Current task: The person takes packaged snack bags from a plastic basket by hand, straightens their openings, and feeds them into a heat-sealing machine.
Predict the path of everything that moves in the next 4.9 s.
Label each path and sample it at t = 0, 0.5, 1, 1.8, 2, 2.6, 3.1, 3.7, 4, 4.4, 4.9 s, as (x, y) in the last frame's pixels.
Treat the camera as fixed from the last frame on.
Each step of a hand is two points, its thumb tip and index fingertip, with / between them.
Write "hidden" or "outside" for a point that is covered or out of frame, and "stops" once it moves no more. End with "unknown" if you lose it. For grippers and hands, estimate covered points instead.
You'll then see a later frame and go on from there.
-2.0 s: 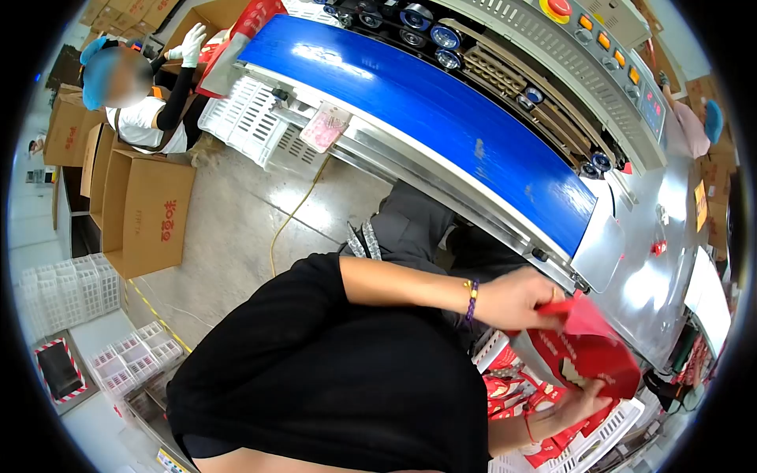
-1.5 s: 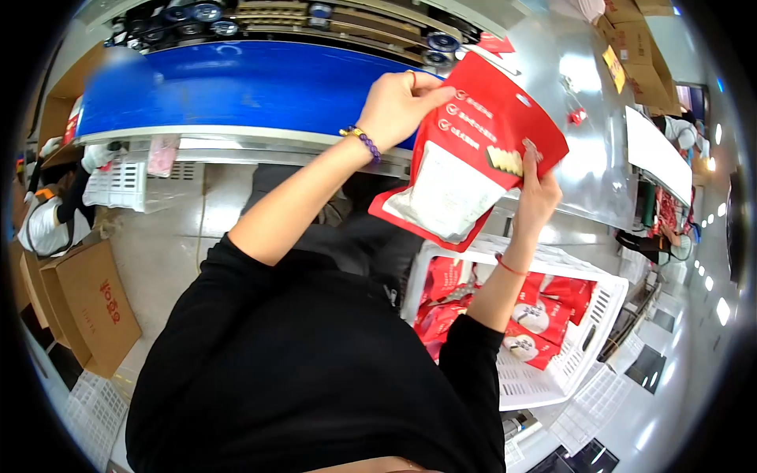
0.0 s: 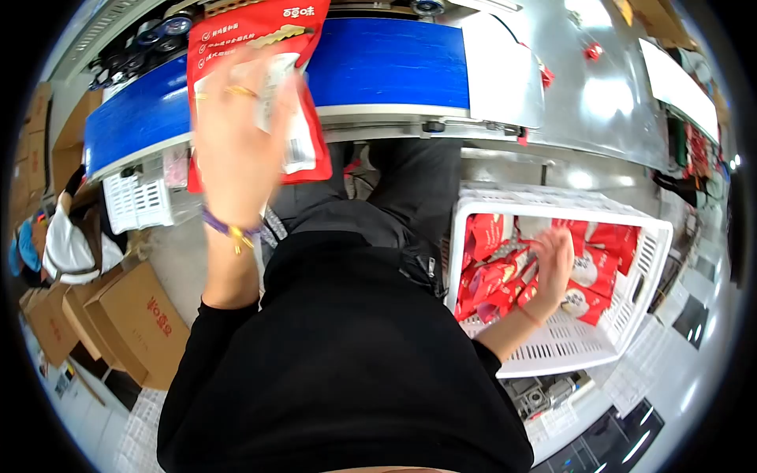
red snack bag: (258, 89) (143, 113) (100, 137) hidden hidden hidden hidden hidden hidden hidden hidden
red snack bag: (485, 236) (483, 220) (488, 227) (564, 263) (507, 268) (496, 88) (469, 79) (518, 121) stops
red snack bag: hidden (579, 237) (579, 237) (579, 237) (579, 237) (579, 237) (579, 237) (579, 237) (553, 232) (565, 242) (535, 273)
left hand: (286, 76)/(274, 47) (123, 87)/(129, 93) (94, 114)/(103, 122) (94, 100)/(91, 77) (434, 245)/(466, 131) (448, 18)/(441, 29) (412, 4)/(407, 13) (183, 174)/(194, 177) (245, 195)/(245, 196) (379, 183)/(385, 172) (461, 255)/(494, 189)
right hand: (567, 239)/(556, 230) (480, 238)/(496, 215) (484, 259)/(496, 236) (598, 295)/(604, 290) (584, 247)/(593, 238) (542, 71)/(534, 81) (524, 38)/(534, 44) (619, 222)/(608, 213) (572, 238)/(579, 247) (585, 254)/(587, 263) (565, 336)/(585, 308)

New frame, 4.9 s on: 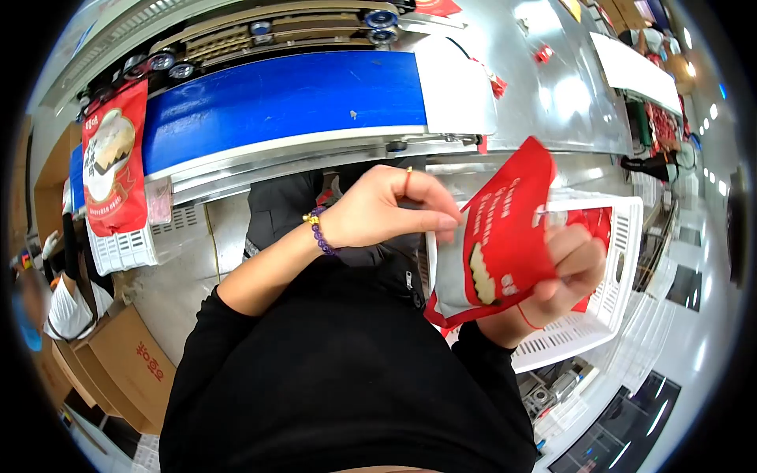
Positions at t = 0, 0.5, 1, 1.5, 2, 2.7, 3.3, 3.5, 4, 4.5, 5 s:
red snack bag: (497, 242) (443, 172) (455, 105) (430, 81) (354, 106) (131, 142) (131, 142) (131, 142) (131, 142) (131, 142) hidden
red snack bag: (564, 262) (564, 262) (564, 262) (564, 262) (564, 262) (558, 259) (572, 241) (565, 231) (404, 185) (451, 140) (453, 107)
left hand: (434, 250)/(456, 191) (419, 159)/(395, 144) (422, 67)/(419, 70) (384, 34)/(383, 44) (253, 67)/(260, 67) (426, 199)/(423, 203) (453, 201)/(457, 187) (490, 238)/(522, 177) (382, 194)/(381, 150) (392, 106)/(387, 103) (405, 43)/(407, 56)
right hand: (540, 296)/(555, 273) (479, 197)/(505, 152) (498, 92)/(501, 96) (483, 58)/(489, 59) (405, 47)/(418, 52) (581, 268)/(589, 272) (597, 249)/(599, 250) (589, 248)/(597, 246) (415, 205)/(428, 161) (510, 133)/(507, 130) (502, 71)/(510, 69)

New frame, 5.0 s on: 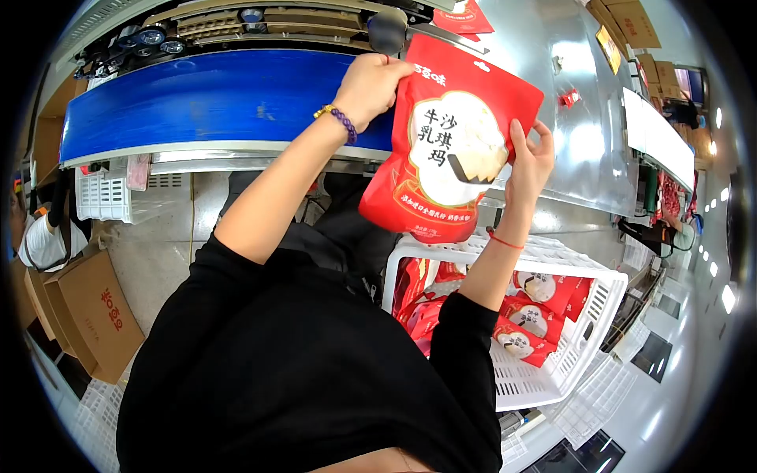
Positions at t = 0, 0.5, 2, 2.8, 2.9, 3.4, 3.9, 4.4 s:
red snack bag: (450, 140) (384, 118) (103, 147) (103, 147) (103, 147) hidden hidden hidden
red snack bag: hidden hidden (387, 320) (175, 308) (204, 274) (380, 189) (386, 125) (42, 182)
left hand: (409, 58)/(408, 74) (275, 49)/(289, 62) (206, 234)/(223, 212) (298, 253)/(307, 236) (303, 224)/(325, 207) (406, 111)/(397, 100) (377, 41)/(366, 46) (153, 165)/(162, 162)
right hand: (514, 114)/(525, 112) (440, 62)/(456, 71) (447, 310)/(450, 295) (526, 297)/(453, 180) (490, 235)/(488, 198) (503, 166)/(508, 156) (494, 90)/(508, 102) (428, 85)/(433, 71)

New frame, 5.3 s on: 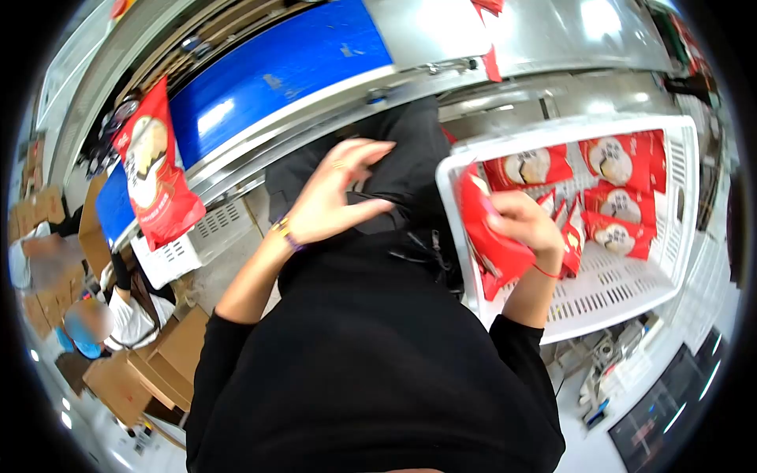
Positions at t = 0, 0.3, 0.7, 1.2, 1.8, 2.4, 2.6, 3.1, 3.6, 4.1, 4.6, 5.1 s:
red snack bag: (491, 236) (409, 270) (312, 201) (356, 41) (389, 2) (322, 45) (267, 73) (328, 105) stops
red snack bag: (529, 167) (529, 167) (529, 167) (529, 167) (529, 167) (529, 167) (529, 167) (529, 167) (521, 165) (594, 206) (435, 109) (444, 40)
left hand: (388, 201)/(390, 149) (407, 249)/(416, 210) (407, 173)/(397, 127) (349, 24)/(350, 22) outside/(353, 0) (215, 64)/(234, 75) (232, 171)/(248, 193) (437, 199)/(434, 215) (451, 171)/(449, 185) (469, 200)/(486, 142) (330, 138)/(331, 111) (342, 0)/(345, 6)
right hand: (487, 220)/(490, 224) (435, 244)/(440, 248) (474, 256)/(502, 168) (492, 33)/(491, 36) outside outside outside (583, 177)/(574, 172) (553, 158)/(553, 160) (626, 232)/(653, 229) (446, 140)/(472, 93) outside/(495, 1)

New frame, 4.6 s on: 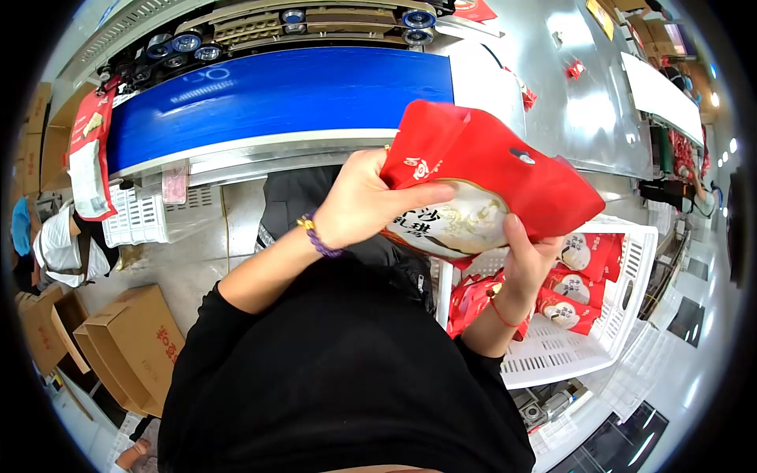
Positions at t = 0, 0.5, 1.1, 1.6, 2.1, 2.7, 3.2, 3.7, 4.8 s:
red snack bag: (479, 183) (495, 121) (458, 105) (373, 109) (121, 137) (121, 137) (121, 137) (121, 137) hidden
red snack bag: (582, 252) (582, 252) (582, 252) (582, 252) (582, 252) (535, 251) (455, 203) (438, 167) (455, 109)
left hand: (445, 191)/(442, 167) (455, 68)/(448, 71) (393, 38)/(386, 46) (397, 337)/(438, 314) (502, 254)/(502, 246) (475, 239)/(495, 213) (427, 212)/(450, 181) (392, 143)/(398, 128) (387, 35)/(378, 42)
right hand: (504, 217)/(526, 189) (557, 119)/(547, 114) (510, 64)/(521, 74) (446, 63)/(454, 60) (535, 261)/(538, 260) (564, 253)/(560, 243) (569, 285)/(530, 274) (446, 173)/(460, 139) (503, 58)/(518, 70)

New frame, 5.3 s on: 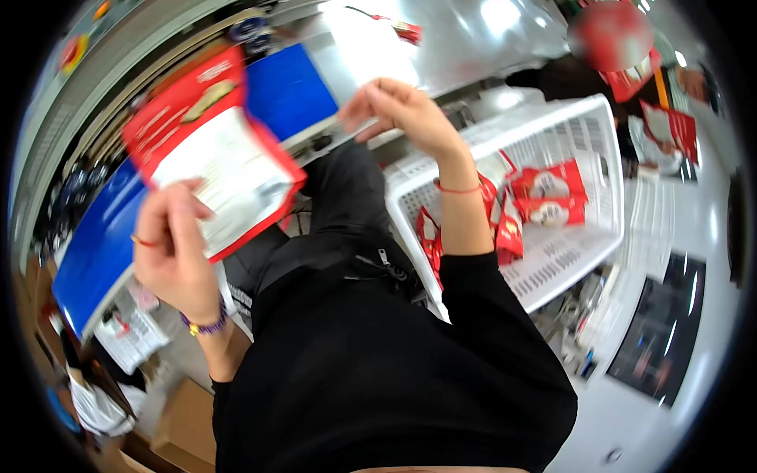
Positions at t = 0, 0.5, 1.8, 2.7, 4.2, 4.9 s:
red snack bag: hidden (458, 238) (430, 184) (422, 224) (300, 209) (280, 206)
left hand: (188, 192)/(199, 184) (375, 221)/(381, 220) (339, 221)/(342, 220) (385, 255)/(390, 169) (272, 210)/(266, 189) (234, 199)/(239, 189)
right hand: (375, 91)/(361, 107) (506, 243)/(503, 246) (431, 231)/(438, 203) (503, 225)/(495, 220) (343, 190)/(341, 171) (322, 200)/(324, 177)

